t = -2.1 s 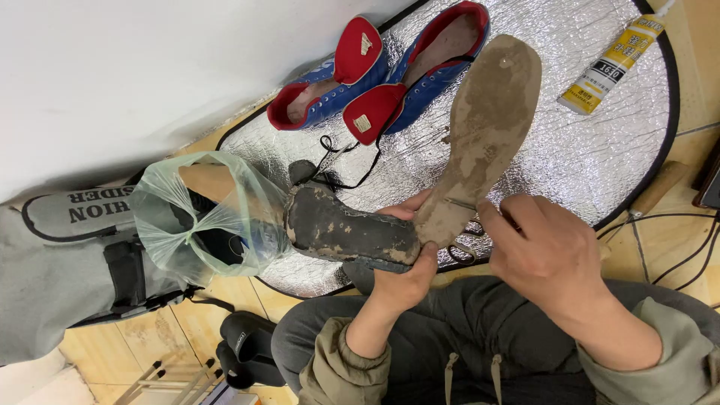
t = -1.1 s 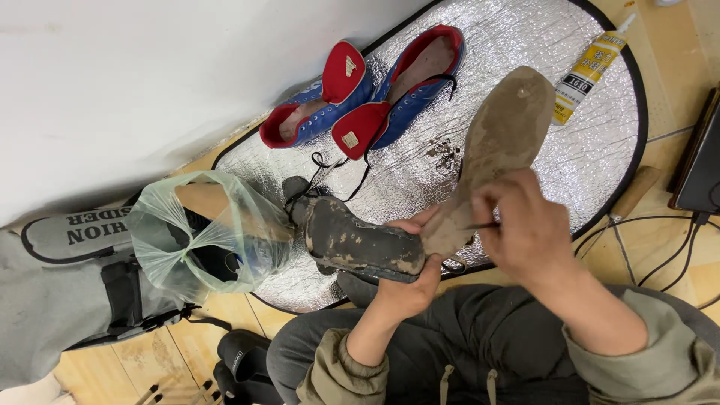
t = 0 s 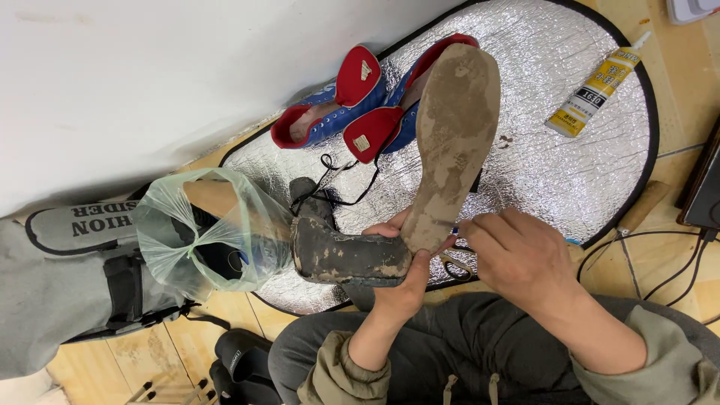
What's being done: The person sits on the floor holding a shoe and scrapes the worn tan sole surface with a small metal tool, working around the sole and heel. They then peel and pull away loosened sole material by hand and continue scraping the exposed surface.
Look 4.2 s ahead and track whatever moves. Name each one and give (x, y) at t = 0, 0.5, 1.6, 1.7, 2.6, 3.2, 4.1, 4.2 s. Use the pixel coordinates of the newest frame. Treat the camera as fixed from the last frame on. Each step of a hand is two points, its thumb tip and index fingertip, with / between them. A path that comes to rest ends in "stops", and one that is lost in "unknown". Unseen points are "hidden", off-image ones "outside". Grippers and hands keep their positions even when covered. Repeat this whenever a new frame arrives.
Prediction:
dark shoe with peeling tan sole: (432, 214) (435, 210) (433, 213) (434, 213) (443, 217) (469, 224) (412, 208) (417, 209)
small metal scraping tool: (459, 231) (455, 218) (441, 242) (453, 243) (437, 245) (451, 259) stops
left hand: (430, 254)/(398, 235) (431, 254)/(402, 236) (426, 251)/(397, 234) (424, 253)/(398, 235) (435, 257)/(411, 227) (460, 284)/(427, 230) (412, 234)/(389, 220) (417, 234)/(391, 224)
right hand: (476, 220)/(465, 233) (494, 220)/(467, 226) (470, 243)/(456, 249) (475, 228)/(463, 235) (472, 253)/(451, 244) (490, 269)/(478, 265) (468, 254)/(462, 256) (467, 257)/(460, 260)

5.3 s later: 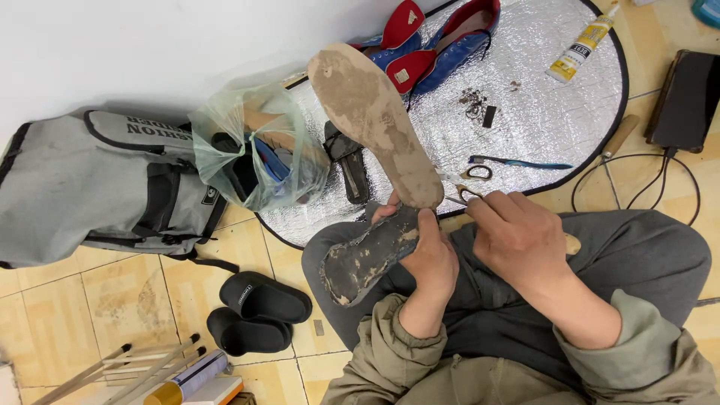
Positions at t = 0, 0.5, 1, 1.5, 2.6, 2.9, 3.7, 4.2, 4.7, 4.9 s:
dark shoe with peeling tan sole: (413, 180) (414, 191) (413, 199) (415, 208) (409, 216) (414, 220) (404, 216) (403, 197) (428, 166) (431, 153)
small metal scraping tool: (458, 201) (456, 221) (454, 221) (460, 215) (452, 231) (464, 216) (444, 233) (442, 203) (462, 167) (463, 158)
left hand: (429, 214)/(398, 211) (441, 204)/(395, 209) (431, 213)/(396, 215) (424, 244)/(395, 235) (426, 233)/(392, 246) (419, 242)/(389, 251) (414, 245)/(382, 236) (412, 225)/(388, 215) (430, 193)/(412, 182) (432, 175)/(412, 162)
right hand: (495, 209)/(470, 212) (489, 229)/(465, 229) (490, 232)/(463, 231) (499, 224)/(476, 225) (492, 235)/(462, 241) (504, 220)/(477, 227) (484, 247)/(457, 236) (480, 214)/(453, 208) (495, 181)/(471, 169) (491, 166)/(471, 161)

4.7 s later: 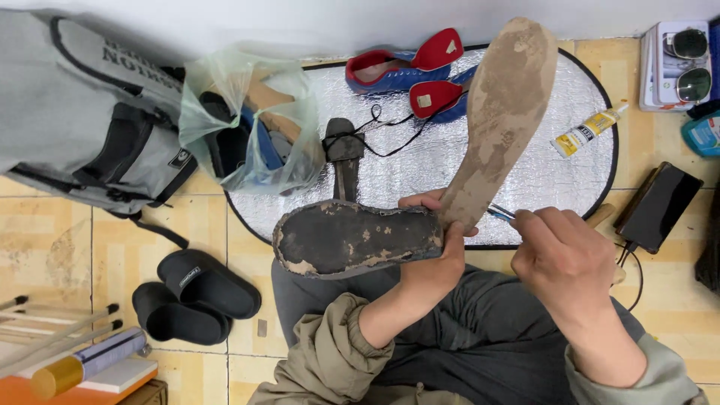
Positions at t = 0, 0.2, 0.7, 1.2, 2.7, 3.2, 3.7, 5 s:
dark shoe with peeling tan sole: (466, 199) (468, 185) (474, 176) (478, 172) (484, 165) stops
small metal scraping tool: (505, 211) (500, 200) (493, 189) (494, 190) (489, 187) (487, 189) (486, 191) (479, 193)
left hand: (460, 227)/(444, 211) (461, 208)/(447, 188) (455, 196)/(457, 168) (466, 189)/(465, 174) (476, 176)/(470, 173) (473, 181)/(466, 171) (477, 172)/(470, 172) (471, 186)/(463, 177)
right hand: (535, 235)/(517, 217) (525, 216)/(509, 206) (517, 203)/(503, 198) (519, 200)/(501, 198) (511, 195)/(497, 194) (509, 199)/(497, 196) (505, 198)/(492, 193) (496, 196)/(487, 197)

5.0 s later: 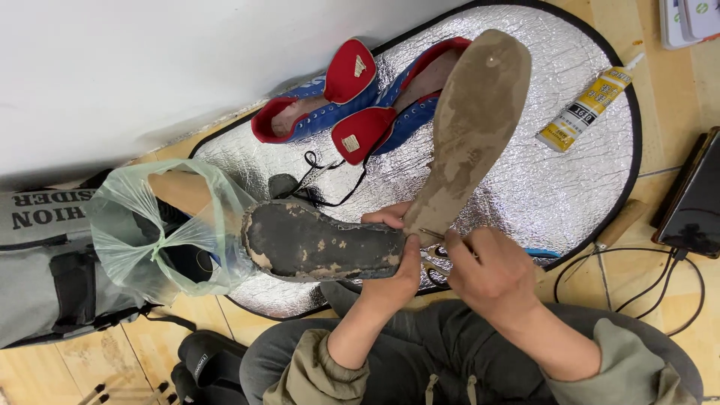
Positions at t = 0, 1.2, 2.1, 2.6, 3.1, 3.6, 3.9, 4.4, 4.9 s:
small metal scraping tool: (439, 235) (455, 222) (459, 214) (456, 212) (461, 208) (456, 213) (454, 215) (458, 208) (458, 209)
right hand: (459, 238)/(450, 238) (486, 228)/(471, 241) (489, 222)/(469, 220) (488, 218)/(468, 220) (485, 213)/(470, 216) (476, 215)/(467, 221) (468, 214)/(467, 223) (471, 210)/(470, 218) (478, 212)/(470, 213)

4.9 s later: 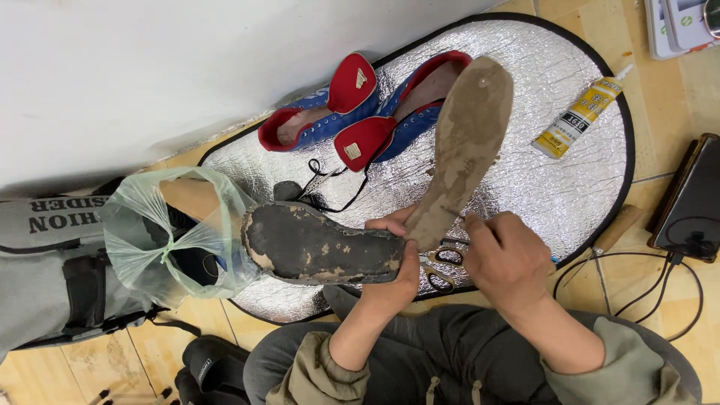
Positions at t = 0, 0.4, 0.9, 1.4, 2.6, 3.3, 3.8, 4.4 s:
small metal scraping tool: (458, 215) (435, 235) (441, 230) (440, 231) (460, 212) (444, 231) stops
left hand: (413, 246)/(401, 232) (412, 244)/(399, 230) (411, 243)/(396, 231) (421, 229)/(410, 230) (416, 246)/(402, 234) stops
right hand: (477, 218)/(470, 219) (456, 247)/(448, 244) (463, 239)/(455, 247) (460, 232)/(456, 245) (480, 212)/(480, 226) (463, 231)/(460, 237) (459, 235)/(456, 241) (466, 233)/(461, 239)

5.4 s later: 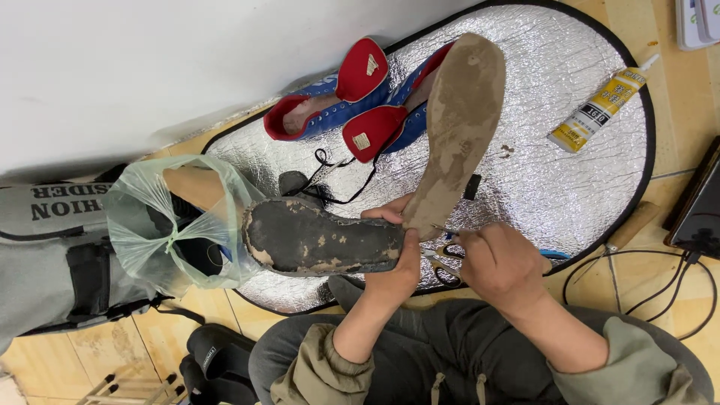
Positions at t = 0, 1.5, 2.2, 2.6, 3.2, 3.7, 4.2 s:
small metal scraping tool: (451, 231) (443, 235) (457, 228) stops
left hand: (421, 222)/(409, 219) (409, 232)/(393, 219) (432, 225)/(412, 223) (428, 220)/(419, 224) (412, 235)/(396, 222) (413, 234)/(396, 223) (429, 214)/(414, 215)
right hand: (472, 229)/(467, 241) (463, 233)/(462, 240) (473, 233)/(471, 230) (483, 220)/(478, 224) (483, 224)/(481, 234) (473, 225)/(478, 239) (478, 220)/(480, 233)

